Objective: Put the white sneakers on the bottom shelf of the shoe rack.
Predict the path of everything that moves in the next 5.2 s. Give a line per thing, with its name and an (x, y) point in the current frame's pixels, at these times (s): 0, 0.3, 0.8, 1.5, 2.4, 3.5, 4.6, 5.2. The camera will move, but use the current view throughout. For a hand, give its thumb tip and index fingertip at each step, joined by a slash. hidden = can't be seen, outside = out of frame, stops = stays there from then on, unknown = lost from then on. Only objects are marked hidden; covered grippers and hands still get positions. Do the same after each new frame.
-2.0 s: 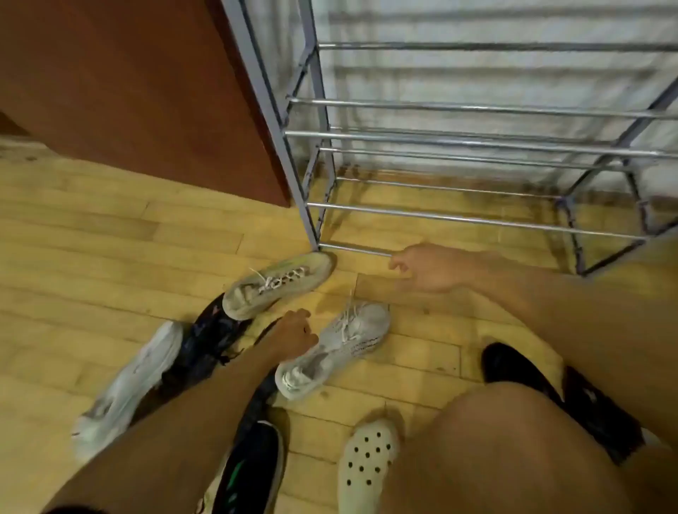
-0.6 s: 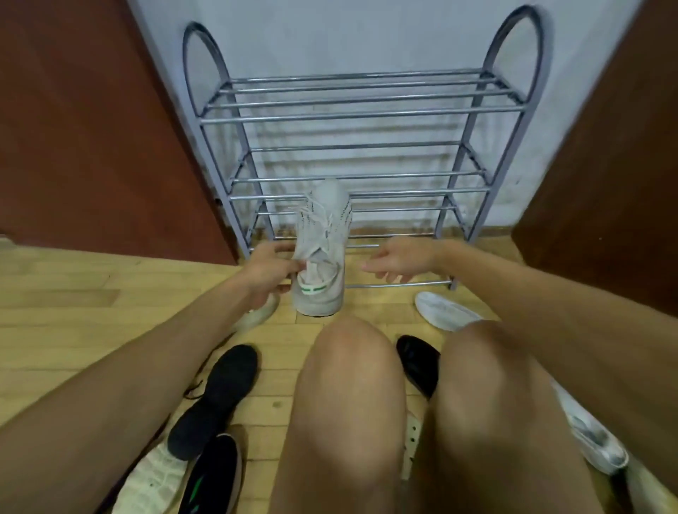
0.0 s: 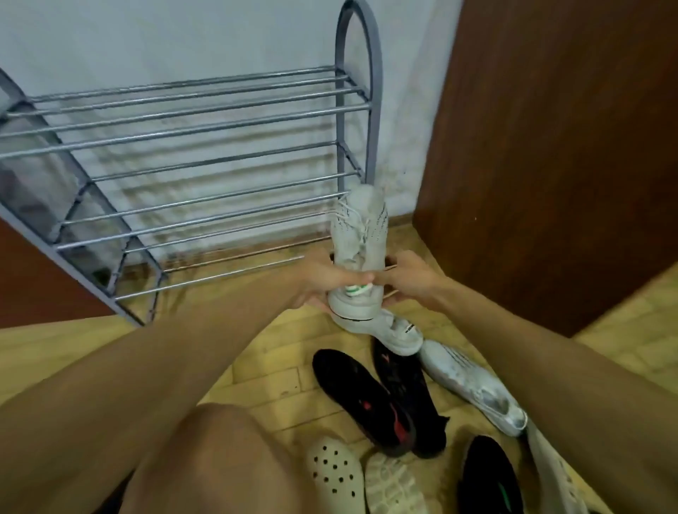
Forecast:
white sneaker with green heel tab: (358, 252) (357, 281) (349, 324) (384, 347) (330, 349) (295, 290) (301, 267) (301, 267)
white sneaker with green heel tab: (474, 386) (474, 386) (474, 386) (467, 396) (391, 351) (341, 292) (335, 263) (335, 263)
white sneaker with black heel label: (389, 329) (389, 329) (389, 329) (389, 329) (389, 329) (389, 329) (389, 329) (363, 322)
left hand: (379, 279)/(367, 273) (350, 318)/(351, 304) (338, 350)/(337, 342) (370, 373)/(369, 360) (331, 377)/(327, 372) (300, 307)/(294, 308) (326, 301)/(323, 306) (347, 343)/(348, 344)
right hand: (365, 280)/(363, 274) (370, 290)/(374, 302) (457, 374)/(490, 363) (500, 412)/(501, 376) (398, 366)/(401, 372) (350, 308)/(352, 298) (375, 297)/(383, 297) (386, 336)/(406, 328)

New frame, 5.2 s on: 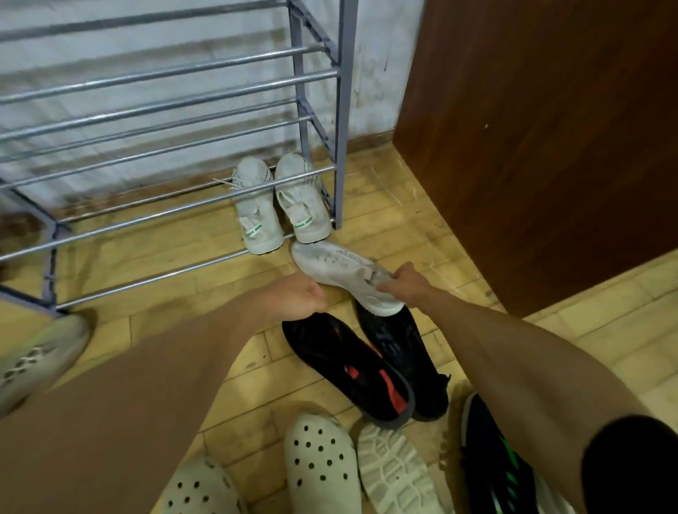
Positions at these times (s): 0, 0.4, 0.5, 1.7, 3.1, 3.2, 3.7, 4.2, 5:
white sneaker with black heel label: (346, 274) (356, 297) (368, 304) hidden outside outside outside outside (140, 261)
white sneaker with black heel label: hidden hidden hidden hidden outside outside outside outside (78, 286)
left hand: (327, 305)/(328, 306) (320, 316)/(319, 319) (322, 320)/(319, 322) unknown
right hand: (374, 287)/(397, 275) (388, 318)/(392, 313) (403, 321)/(404, 313) outside outside outside outside outside/(60, 481) (152, 292)/(172, 280)

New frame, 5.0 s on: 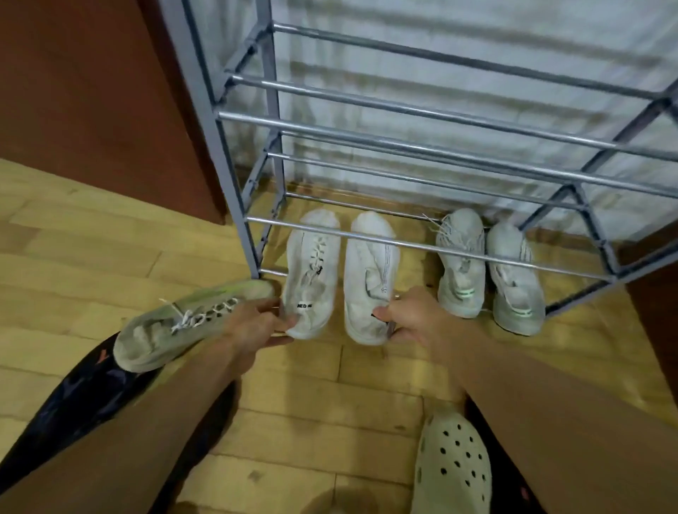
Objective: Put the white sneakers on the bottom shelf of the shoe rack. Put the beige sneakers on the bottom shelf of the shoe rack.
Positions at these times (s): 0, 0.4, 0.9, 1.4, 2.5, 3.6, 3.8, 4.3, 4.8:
white sneaker with black heel label: (371, 278) (371, 244) stops
white sneaker with black heel label: (311, 273) (326, 240) stops
beige sneaker: (191, 323) (191, 323) (191, 323) (196, 324) (206, 306) hidden outside outside outside
left hand: (302, 318)/(294, 304) (314, 272)/(308, 266) (278, 288)/(277, 293) (130, 401)/(125, 393) (144, 367)/(157, 363) unknown
right hand: (370, 314)/(381, 307) (371, 273)/(377, 273) (374, 291)/(375, 291) (259, 377)/(266, 372) (220, 345)/(248, 344) unknown

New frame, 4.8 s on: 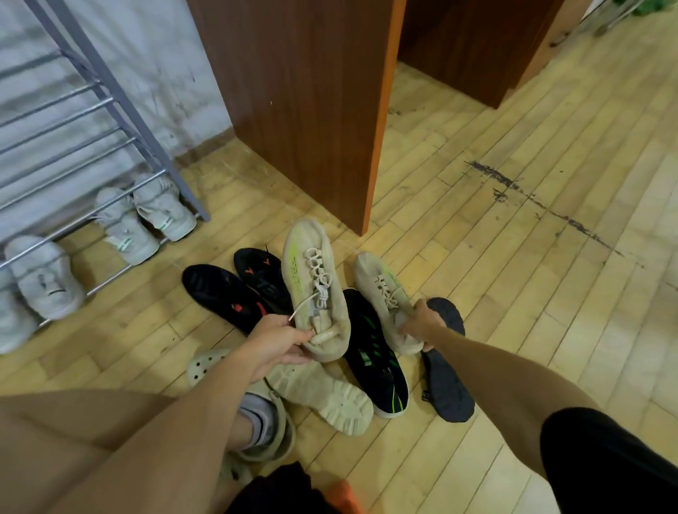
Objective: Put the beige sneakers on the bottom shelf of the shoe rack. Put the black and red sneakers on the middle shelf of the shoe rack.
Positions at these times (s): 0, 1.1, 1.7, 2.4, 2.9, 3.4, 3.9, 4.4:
beige sneaker: (316, 289) (85, 224) (70, 171) (77, 179) stops
beige sneaker: (388, 302) (153, 190) (108, 152) (118, 155) stops
black and red sneaker: (226, 298) (226, 298) (226, 298) (226, 298) (226, 298) (234, 301) (235, 307) (146, 274)
left hand: (316, 338)/(318, 329) (85, 265)/(85, 260) (65, 190)/(59, 187) (120, 205)/(120, 210) (253, 297)/(256, 291) (209, 309)/(207, 314) (195, 300)/(174, 298) (111, 267)/(89, 290)
right hand: (400, 330)/(416, 308) (180, 215)/(181, 189) (115, 168)/(132, 160) (189, 206)/(196, 195) (290, 266)/(292, 257) (249, 323)/(273, 305) (249, 327)/(259, 323) (171, 269)/(175, 261)

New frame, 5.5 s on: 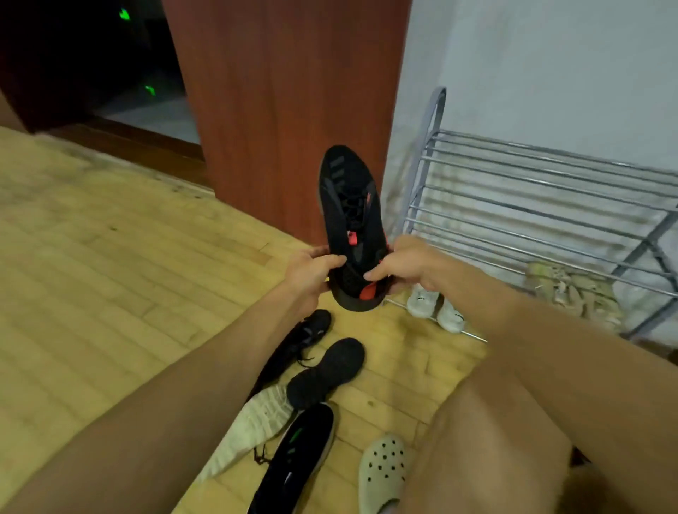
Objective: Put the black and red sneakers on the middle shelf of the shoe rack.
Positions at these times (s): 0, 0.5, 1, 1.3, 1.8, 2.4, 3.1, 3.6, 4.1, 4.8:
black and red sneaker: (353, 228) (339, 331) (358, 366) (354, 376) (324, 394) (330, 391) (329, 406) (387, 337) (484, 293) (467, 268)
black and red sneaker: hidden (209, 403) (209, 403) (213, 398) (210, 404) (250, 442) (271, 440) (335, 338) (432, 277) (431, 255)
left hand: (344, 262)/(345, 253) (291, 374)/(294, 380) (270, 396)/(260, 381) (215, 417)/(201, 391) (188, 431)/(194, 428) (266, 431)/(267, 431) (264, 490)/(262, 486) (320, 374)/(322, 368) (421, 294)/(420, 291) (424, 256)/(421, 255)
right hand: (363, 279)/(366, 267) (342, 361)/(349, 352) (366, 390)/(371, 385) (361, 393)/(369, 390) (318, 421)/(330, 412) (329, 421)/(339, 415) (331, 437)/(343, 432) (406, 364)/(409, 360) (495, 313)/(501, 313) (468, 279)/(474, 282)

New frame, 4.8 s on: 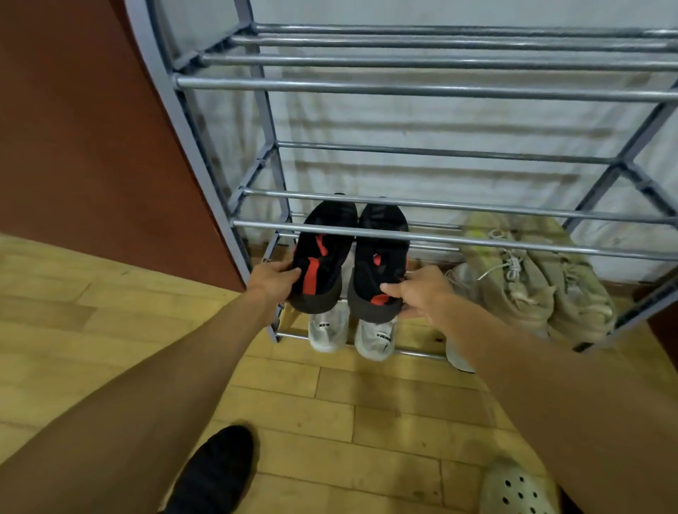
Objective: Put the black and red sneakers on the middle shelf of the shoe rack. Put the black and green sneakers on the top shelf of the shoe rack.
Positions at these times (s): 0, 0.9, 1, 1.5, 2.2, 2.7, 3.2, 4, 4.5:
black and red sneaker: (321, 255) (329, 241) (329, 241) (329, 241) (329, 241) (329, 241) (329, 241) hidden hidden
black and green sneaker: outside outside outside outside outside (135, 494) outside outside outside
left hand: (300, 272)/(299, 268) outside outside outside outside outside unknown
right hand: (377, 291)/(389, 290) outside outside outside outside outside unknown

